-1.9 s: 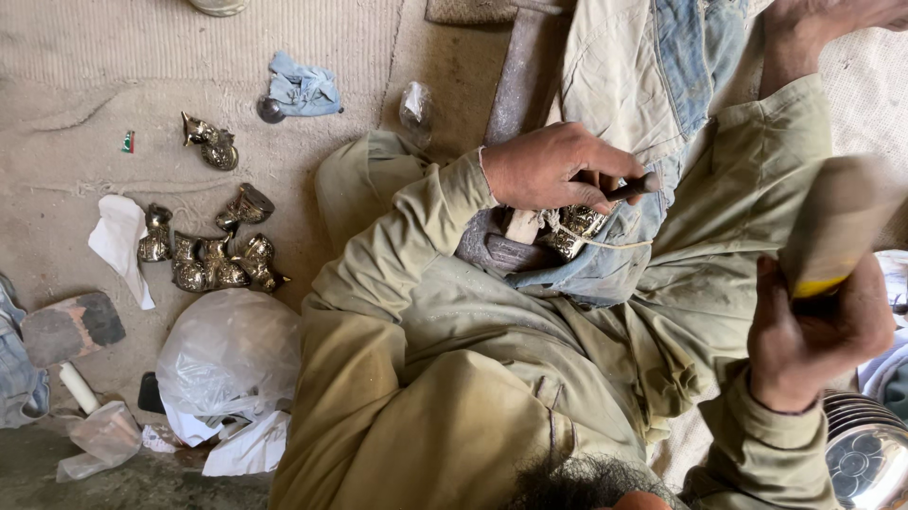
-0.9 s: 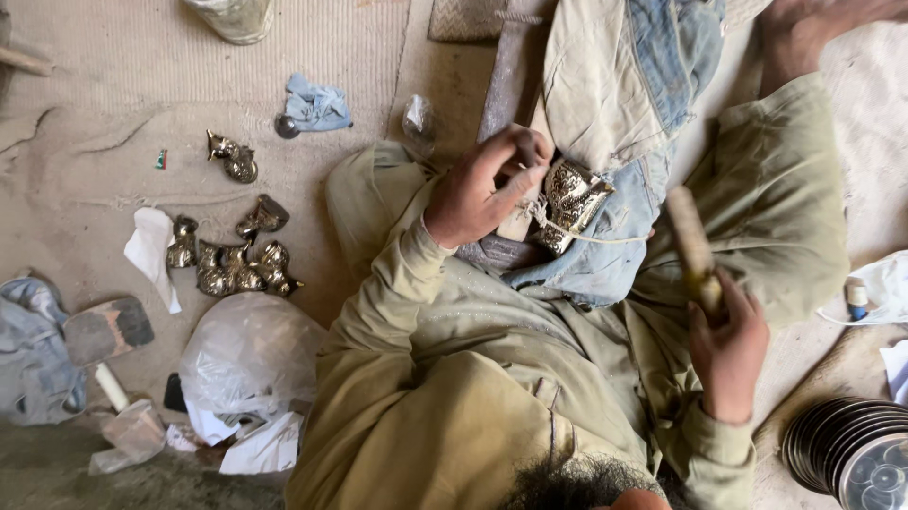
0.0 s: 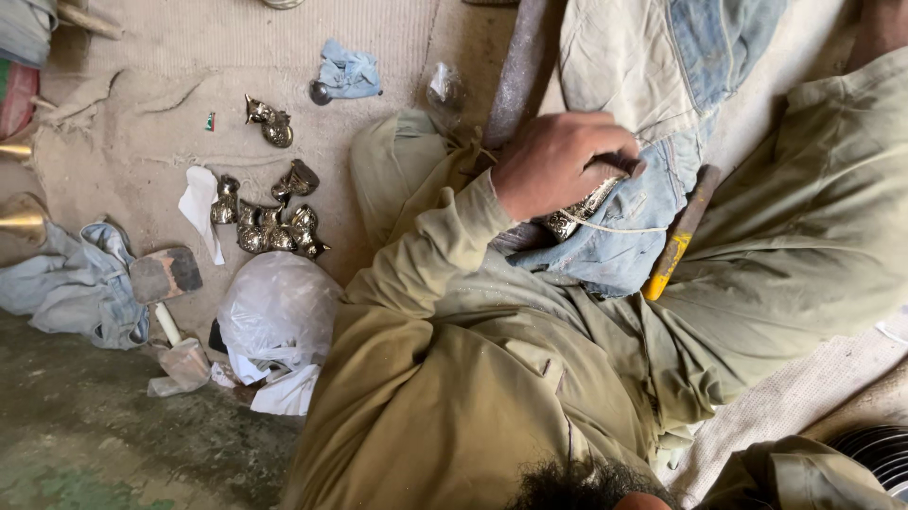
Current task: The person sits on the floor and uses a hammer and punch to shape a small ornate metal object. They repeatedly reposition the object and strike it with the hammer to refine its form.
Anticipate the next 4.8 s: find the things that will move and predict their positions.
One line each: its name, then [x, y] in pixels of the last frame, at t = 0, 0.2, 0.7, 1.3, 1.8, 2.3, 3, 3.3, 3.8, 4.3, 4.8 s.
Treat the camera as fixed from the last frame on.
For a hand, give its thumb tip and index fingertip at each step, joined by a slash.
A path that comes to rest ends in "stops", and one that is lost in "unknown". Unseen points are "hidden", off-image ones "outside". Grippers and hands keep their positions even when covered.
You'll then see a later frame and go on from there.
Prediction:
dark metal punch: [619, 163] [563, 212] [538, 243] [545, 249] [523, 226] [496, 202] [486, 178] [491, 193] [501, 218] [442, 211] [290, 125]
ornate brass cat figurine: [582, 205] [582, 205] [582, 205] [582, 205] [587, 187] [588, 182] [596, 193] [586, 201] [586, 213] [503, 227] [276, 121]
knotted white string: [599, 227] [601, 232] [582, 244] [589, 256] [576, 240] [576, 240] [576, 240] [576, 240] [576, 240] [576, 240] [548, 240]
left hand: [630, 168]/[634, 156] [588, 216]/[588, 181] [558, 241]/[540, 209] [552, 254]/[547, 196] [551, 232]/[537, 185] [517, 194]/[538, 169] [523, 171]/[551, 142] [545, 212]/[548, 147] [553, 236]/[560, 166] [495, 209]/[483, 160] [309, 128]/[289, 118]
right hand: [676, 358]/[692, 321] [672, 357]/[688, 324] [663, 348]/[678, 319] [664, 299]/[681, 270] [602, 192]/[607, 143] [599, 197]/[619, 138] [621, 176]/[614, 148] [614, 192]/[607, 165] [595, 211]/[607, 186] [584, 214]/[605, 183] [607, 208]/[618, 199]

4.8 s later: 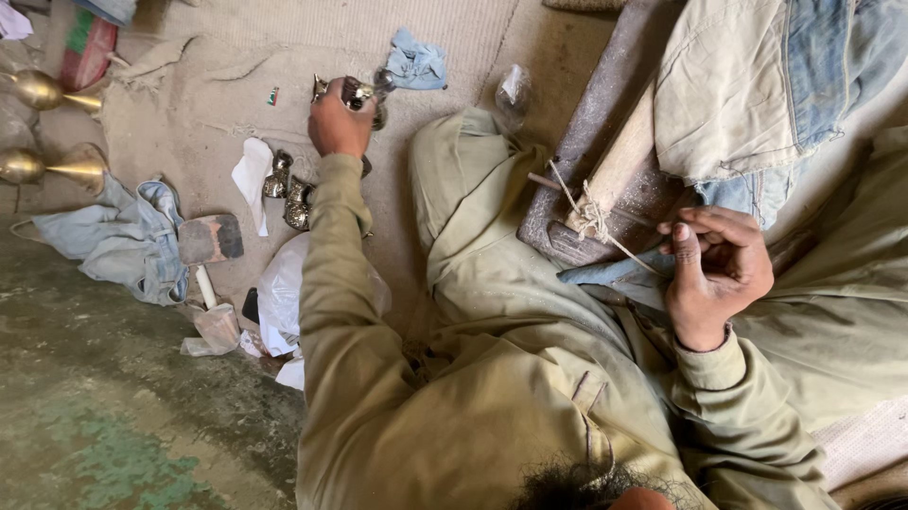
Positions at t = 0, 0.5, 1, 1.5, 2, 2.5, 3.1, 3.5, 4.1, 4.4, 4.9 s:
wooden striking stick with yellow handle: [834, 278] [834, 278] [834, 278] [834, 278] [834, 278] [834, 278] [834, 278] [834, 278] [781, 254] [772, 254] outside
dark metal punch: [353, 99] hidden hidden hidden [597, 219] [607, 230] [618, 242] [624, 249] [615, 245] [600, 225] [598, 134]
ornate brass cat figurine: [355, 167] [355, 167] [355, 167] [521, 169] [714, 210] [679, 199] [672, 208] [669, 224] [679, 236] [664, 236] [670, 244]
knotted white string: [624, 249] [619, 229] [630, 243] [694, 249] [694, 249] [629, 240] [670, 249] [665, 255] [673, 267] stops
left hand: [372, 104]/[354, 92] [350, 128]/[332, 114] [372, 180]/[348, 147] [499, 184]/[502, 140] [616, 210]/[650, 179] [583, 254]/[609, 252] [660, 247]/[655, 198] [646, 271]/[646, 228] [635, 273]/[663, 214] [631, 259]/[653, 202] [597, 149]/[613, 128]
right hand: [686, 221]/[701, 213] [686, 213]/[692, 214] [682, 211]/[683, 208] [640, 250]/[669, 210] [640, 260]/[724, 210] [632, 249]/[678, 256] [668, 273]/[668, 257] [676, 269]/[683, 257] [745, 260]/[765, 243] [728, 259]/[729, 239] [804, 322]/outside

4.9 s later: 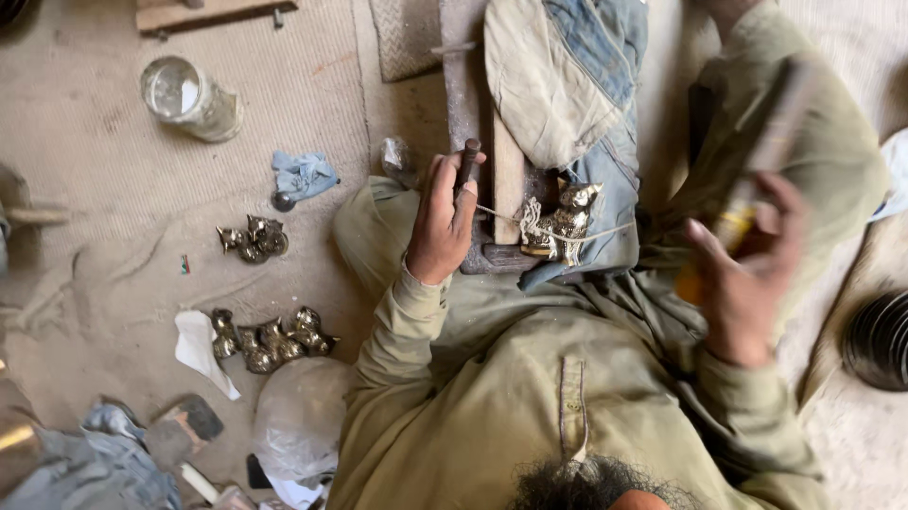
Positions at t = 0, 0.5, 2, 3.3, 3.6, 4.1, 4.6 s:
wooden striking stick with yellow handle: [749, 181] hidden outside outside [722, 49] [613, 157] [696, 114]
dark metal punch: [467, 167] [529, 174] [627, 137] [609, 137] [591, 153] [593, 187] [575, 171]
ornate brass cat figurine: [566, 221] [566, 221] [566, 221] [566, 221] [568, 218] [574, 241] [564, 239]
left hand: [472, 178]/[476, 157] [549, 189]/[535, 171] [620, 173]/[630, 117] [604, 169]/[619, 131] [560, 167]/[584, 137] [586, 204]/[582, 177] [560, 179]/[563, 160]
right hand: [694, 232]/[757, 189] [702, 298]/[734, 275] [718, 151]/[734, 100] [713, 150]/[729, 102] [662, 195]/[672, 174] [584, 262]/[613, 230] [640, 230]/[656, 202]

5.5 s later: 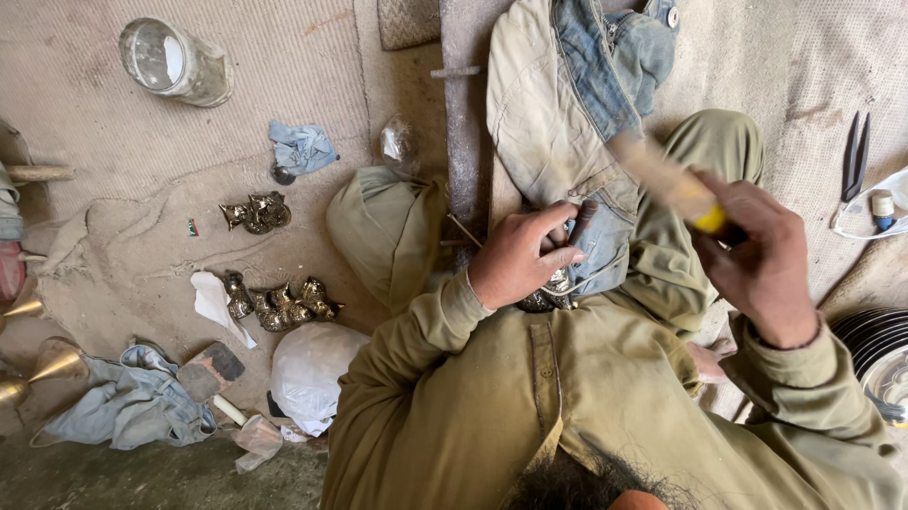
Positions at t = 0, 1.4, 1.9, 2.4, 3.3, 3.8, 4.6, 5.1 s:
wooden striking stick with yellow handle: [678, 191] [644, 194] [657, 175] [640, 199] [654, 173] [628, 189] [563, 251] [623, 256]
dark metal punch: [580, 227] [560, 224] [558, 227] [556, 229] [552, 231] [550, 234] [563, 241] [571, 244]
left hand: [580, 256]/[578, 210] [569, 254]/[571, 223] [566, 253]/[570, 218] [566, 257]/[568, 227] [562, 257]/[561, 222] [559, 261]/[558, 235] [532, 258]/[541, 236] [565, 264]/[569, 237]
right hand: [695, 232]/[695, 172] [691, 216]/[666, 159] [708, 216]/[671, 159] [700, 220]/[671, 162] [676, 206]/[646, 161] [664, 205]/[653, 153] [557, 288]/[569, 257] [573, 294]/[588, 256]

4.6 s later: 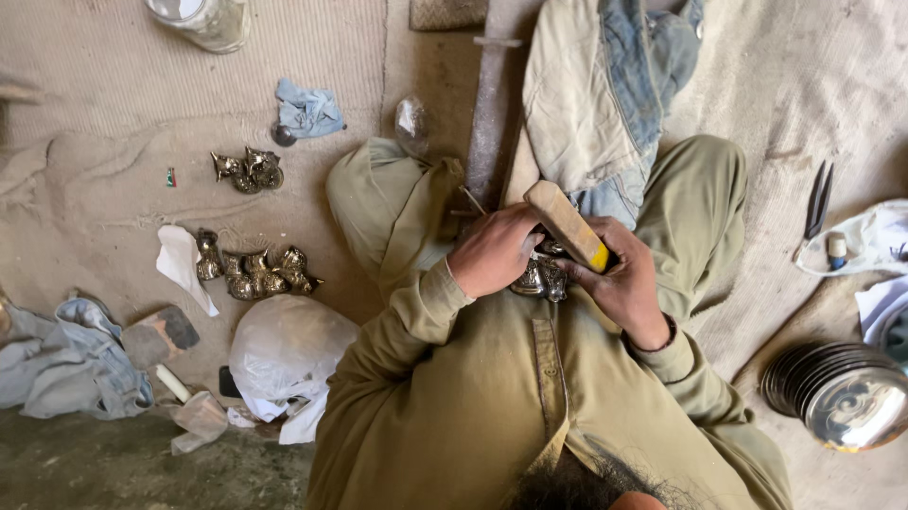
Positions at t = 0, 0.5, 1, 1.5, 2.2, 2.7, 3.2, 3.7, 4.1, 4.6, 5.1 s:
wooden striking stick with yellow handle: [570, 229] [627, 240] [651, 238] [712, 259] [699, 265] [694, 267] [708, 263] [701, 267] [720, 271] [693, 274] [717, 233]
dark metal punch: [572, 219] [578, 224] [584, 242] [610, 255] [609, 258] [604, 260] [606, 257] [604, 257] [598, 260] [590, 266] [589, 209]
ornate brass cat figurine: [543, 273] [566, 265] [574, 272] hidden hidden hidden hidden hidden hidden hidden [565, 266]
left hand: [537, 236]/[550, 213] [569, 243]/[577, 216] [595, 263]/[597, 240] [604, 277]/[628, 245] [596, 277]/[627, 244] [598, 275]/[621, 247] [596, 275]/[618, 248] [593, 274]/[615, 244] [591, 276]/[616, 253] [587, 276]/[605, 261] [596, 237]/[599, 213]
right hand: [560, 266]/[575, 235] [574, 274]/[592, 237] [612, 267]/[626, 238] [703, 274]/[733, 232] [722, 288]/[727, 236] [718, 287]/[715, 242] [707, 280]/[730, 233] [717, 288]/[727, 234] [714, 277]/[742, 232] [718, 295]/[714, 243] [710, 253]/[735, 220]

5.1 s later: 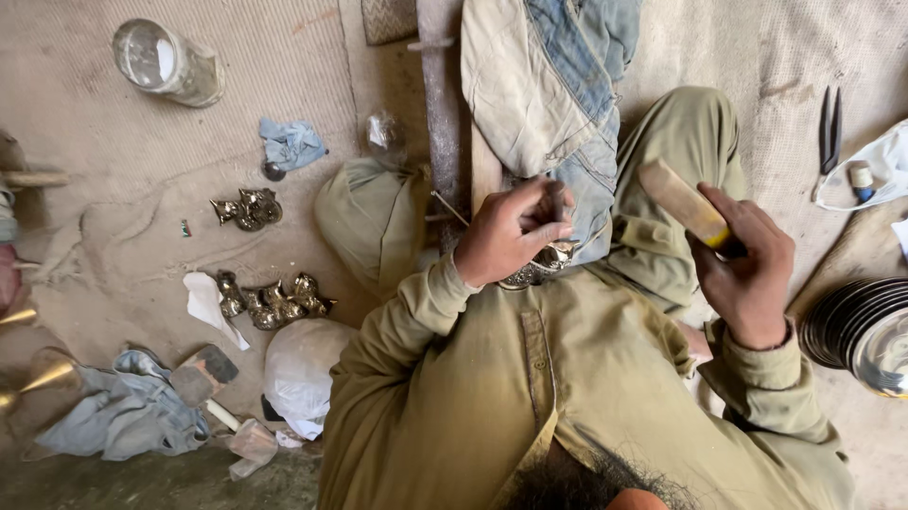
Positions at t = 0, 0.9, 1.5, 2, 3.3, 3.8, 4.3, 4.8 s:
wooden striking stick with yellow handle: [691, 211] [661, 167] [666, 164] [664, 202] [679, 166] [665, 170] [653, 196] [673, 173]
dark metal punch: [555, 207] [569, 204] [574, 208] [585, 218] [575, 202] [570, 202] stops
left hand: [567, 233]/[565, 210] [578, 229]/[570, 213] [582, 233]/[570, 218] [590, 243]/[579, 220] [575, 232]/[582, 205] stops
right hand: [690, 232]/[705, 195] [689, 197]/[671, 155] [691, 192]/[680, 156] [709, 234]/[684, 187] [678, 201]/[698, 157] [672, 211]/[680, 170] [679, 233]/[659, 180] [686, 212]/[695, 163]

